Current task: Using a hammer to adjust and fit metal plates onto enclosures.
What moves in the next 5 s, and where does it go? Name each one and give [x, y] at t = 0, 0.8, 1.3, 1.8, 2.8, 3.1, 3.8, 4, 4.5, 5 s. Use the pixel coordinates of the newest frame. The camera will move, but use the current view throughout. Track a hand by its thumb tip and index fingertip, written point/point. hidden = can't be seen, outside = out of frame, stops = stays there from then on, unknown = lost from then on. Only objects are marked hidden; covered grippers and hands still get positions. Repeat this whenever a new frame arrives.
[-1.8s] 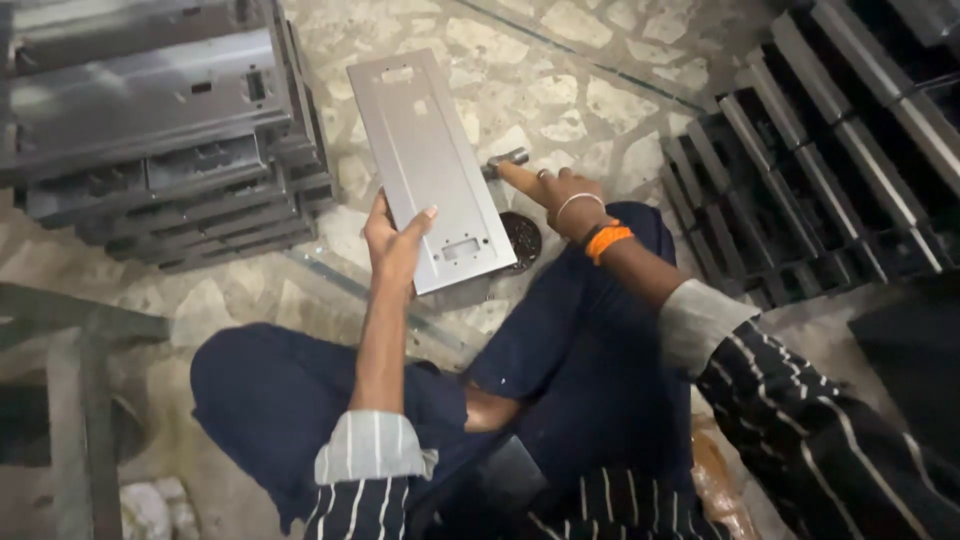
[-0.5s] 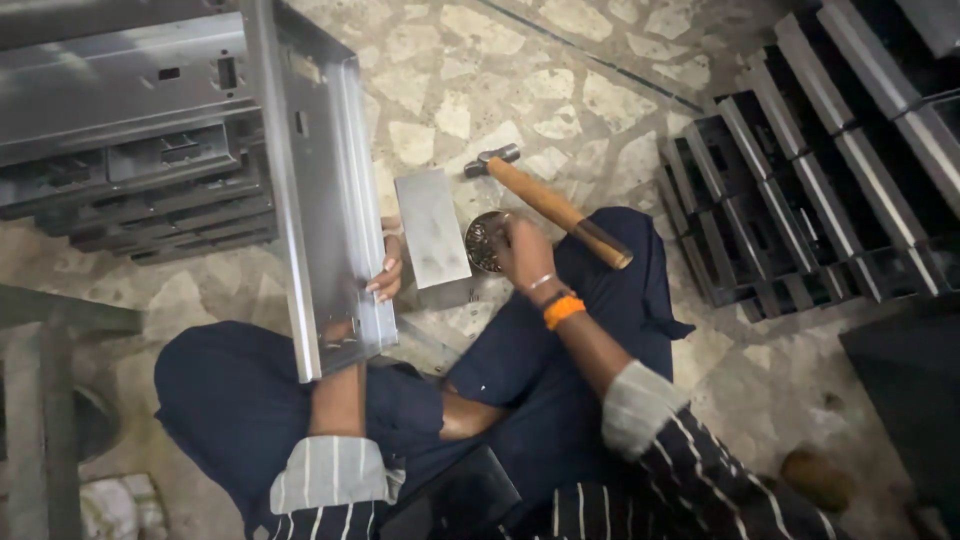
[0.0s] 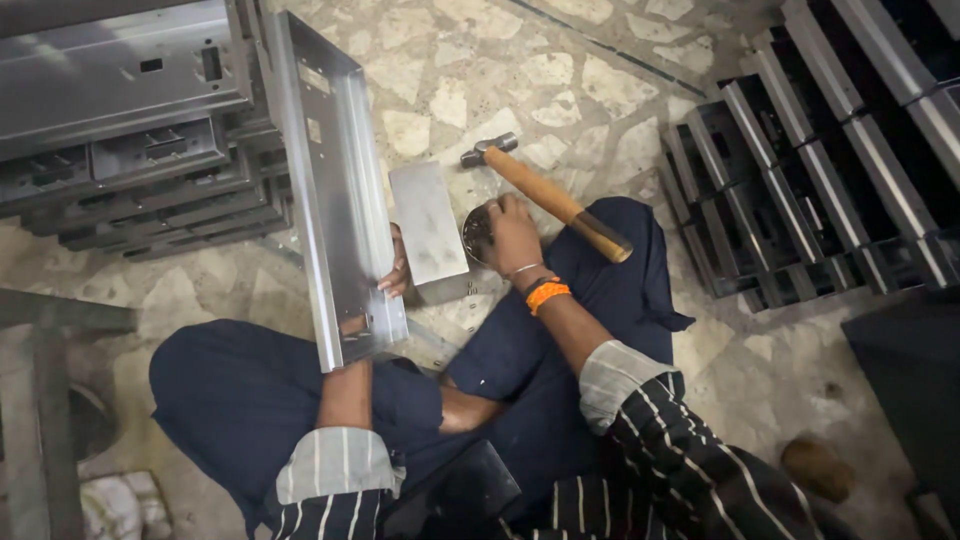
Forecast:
long silver metal plate with cutouts: [341, 195] [349, 188] [349, 183] [335, 193] [350, 206] [353, 207] [340, 212] [334, 212] [425, 166] [417, 169]
left hand: [347, 239]/[393, 238] [351, 239]/[400, 232] [287, 266]/[339, 258] [291, 343]/[349, 329] [350, 267]/[407, 256] [355, 258]/[411, 250] [347, 256]/[400, 241] [338, 250]/[391, 227] [406, 203]/[397, 182] [405, 206]/[396, 185]
right hand: [483, 248]/[485, 208] [492, 219]/[492, 211] [496, 218]/[495, 205] [431, 267]/[424, 258] [464, 277]/[476, 270] [463, 280]/[462, 258] [467, 283]/[470, 264] [455, 319]/[457, 310] [485, 294]/[493, 262] [482, 291]/[489, 257]

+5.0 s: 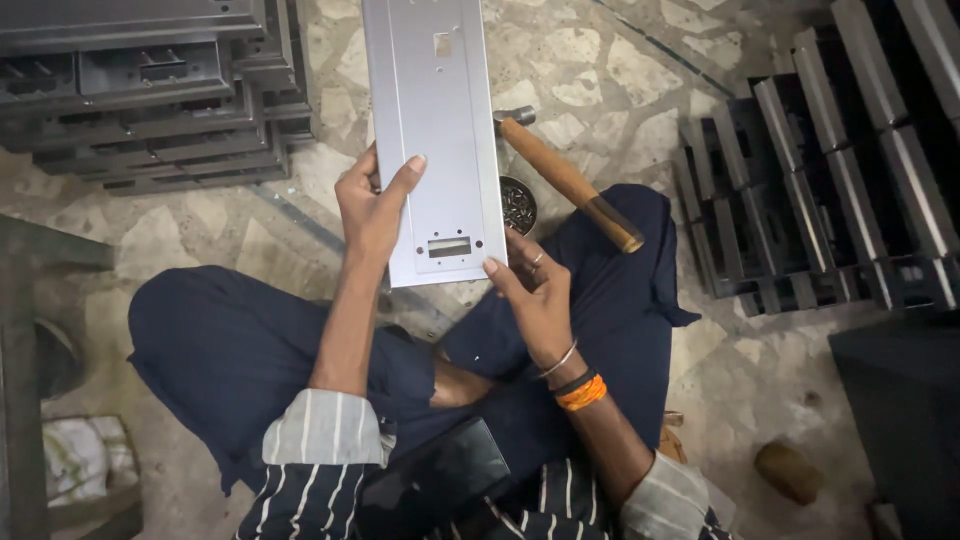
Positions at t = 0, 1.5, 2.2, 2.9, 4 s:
right hand: [488, 264]/[498, 229] [492, 267]/[500, 233] [496, 262]/[503, 231] [496, 261]/[502, 232] [549, 177]/[558, 162]

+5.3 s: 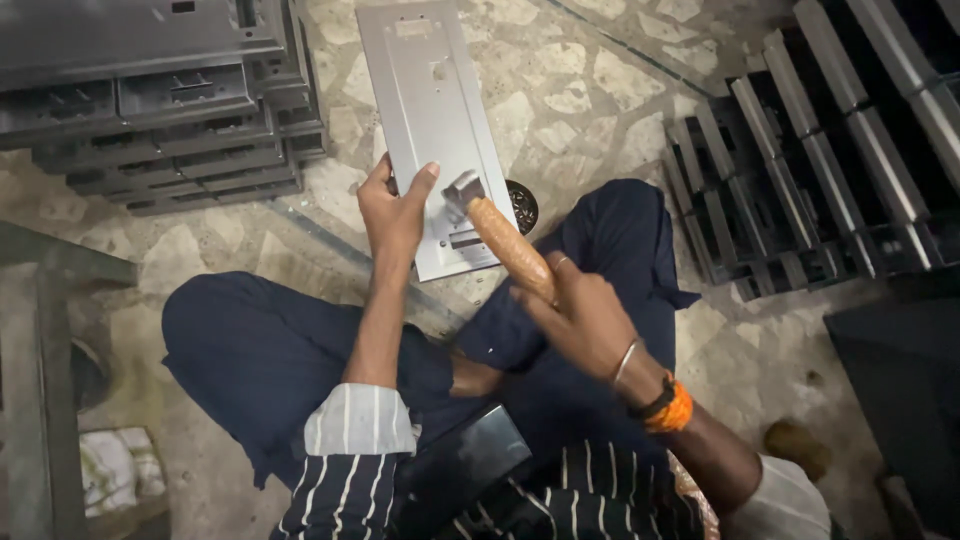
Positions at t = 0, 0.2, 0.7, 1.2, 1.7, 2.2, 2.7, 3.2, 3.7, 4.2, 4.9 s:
long silver metal plate with cutouts: [437, 138] [442, 138] [444, 139] [434, 132] [443, 138] [435, 132] [446, 133] [446, 140] [440, 133] [436, 115] [443, 107]
hammer with wooden handle: [528, 267] [553, 245] [534, 273] [738, 131] [649, 189] [573, 210] [530, 255] [525, 280] [557, 151] [567, 177] [568, 166]
left hand: [434, 167]/[420, 151] [433, 168]/[421, 151] [435, 170]/[425, 153] [430, 162]/[419, 153] [433, 164]/[422, 151] [433, 161]/[420, 151] [435, 160]/[421, 150] [437, 165]/[426, 152] [435, 166]/[420, 150] [433, 158]/[410, 133] [418, 150]/[422, 141]
right hand: [521, 296]/[547, 281] [527, 270]/[555, 261] [512, 297]/[544, 287] [626, 197]/[654, 165] [611, 217]/[634, 195] [555, 240]/[573, 235] [520, 287]/[554, 280] [522, 299]/[547, 288] [541, 161]/[557, 164] [523, 162]/[538, 159] [496, 200]/[496, 182]

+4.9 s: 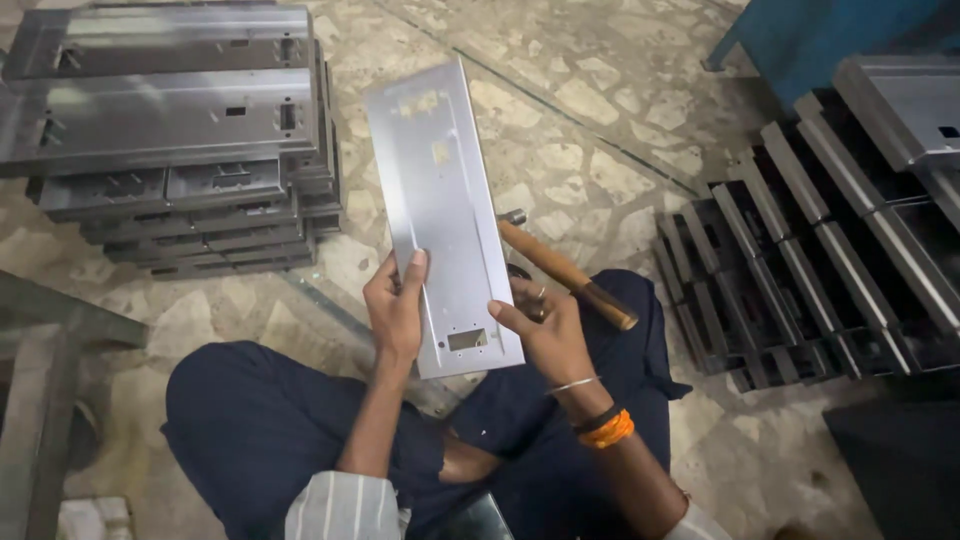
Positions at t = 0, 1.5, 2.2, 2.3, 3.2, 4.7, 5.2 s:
long silver metal plate with cutouts: [446, 222] [514, 235] [356, 258] [366, 257] [379, 264] stops
left hand: [421, 258]/[425, 248] [480, 284]/[479, 240] [364, 308]/[411, 265] [364, 304]/[415, 268] [377, 296]/[423, 282] [382, 335]/[427, 287] [382, 298]/[425, 282]
right hand: [490, 308]/[491, 290] [550, 349]/[493, 346] [517, 286]/[517, 275] [517, 285]/[518, 277] [502, 290]/[496, 284] [498, 325]/[502, 303] [507, 352]/[512, 323]

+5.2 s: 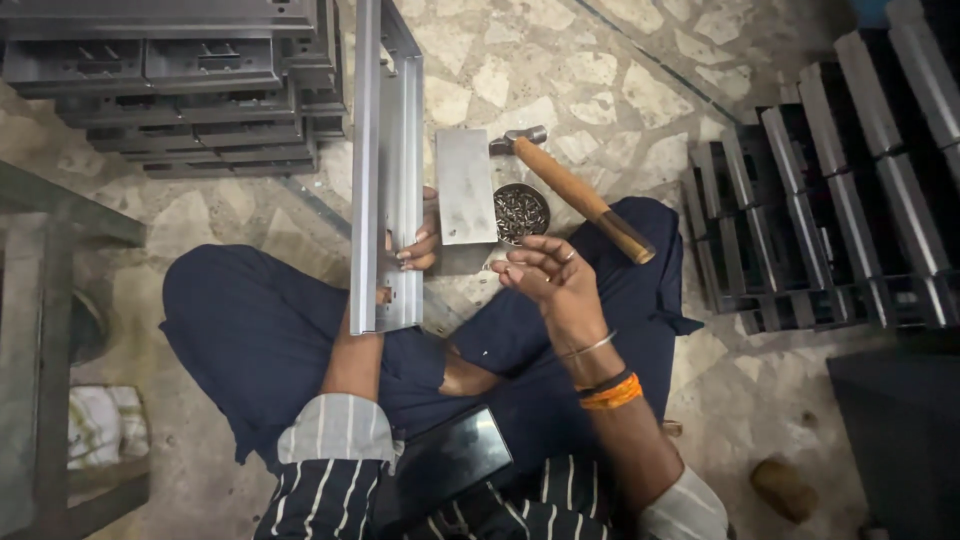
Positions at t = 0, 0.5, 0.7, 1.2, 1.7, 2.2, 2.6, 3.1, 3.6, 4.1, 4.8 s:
long silver metal plate with cutouts: [389, 165] [396, 170] [400, 174] [400, 180] [442, 144] [472, 97] [471, 99] stops
left hand: [384, 204]/[431, 191] [389, 237]/[435, 195] [396, 239]/[438, 192] [399, 229]/[439, 196] [406, 154]/[421, 151] [461, 126]/[447, 88] [463, 132]/[449, 104] [466, 133]/[451, 103] stops
right hand: [516, 273]/[524, 242] [487, 239]/[500, 210] [489, 241]/[494, 212] [487, 246]/[493, 218] [514, 287]/[503, 272] [514, 237]/[516, 212] stops

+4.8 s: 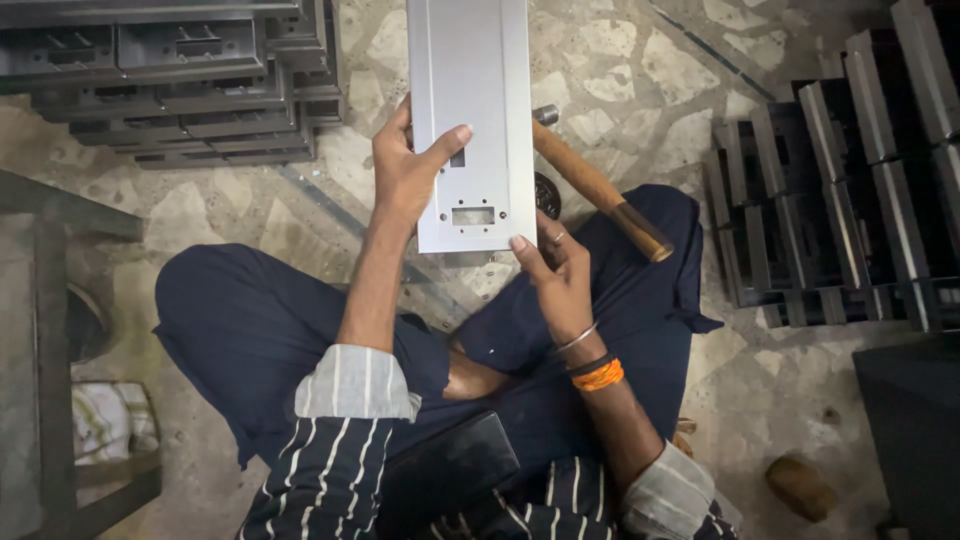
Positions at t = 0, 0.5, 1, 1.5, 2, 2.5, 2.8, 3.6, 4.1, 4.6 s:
long silver metal plate with cutouts: [473, 98] [472, 96] [468, 96] [455, 94] [460, 102] [453, 107] [446, 101] [454, 103] [454, 105] [452, 113]
hammer with wooden handle: [591, 180] [591, 180] [591, 180] [578, 179] [608, 228] [785, 227] [535, 300] [739, 272] [722, 240] [561, 285]
left hand: [466, 132]/[444, 92] [466, 133]/[447, 96] [462, 133]/[444, 94] [449, 138]/[434, 105] [453, 141]/[435, 111] stops
right hand: [514, 241]/[521, 211] [514, 242]/[522, 209] [513, 240]/[520, 210] [552, 172]/[565, 143] [579, 232]/[593, 212] [717, 287]/[715, 304] [517, 320]/[540, 307] [665, 277]/[661, 279] [655, 260]/[663, 258] [530, 294]/[537, 300]

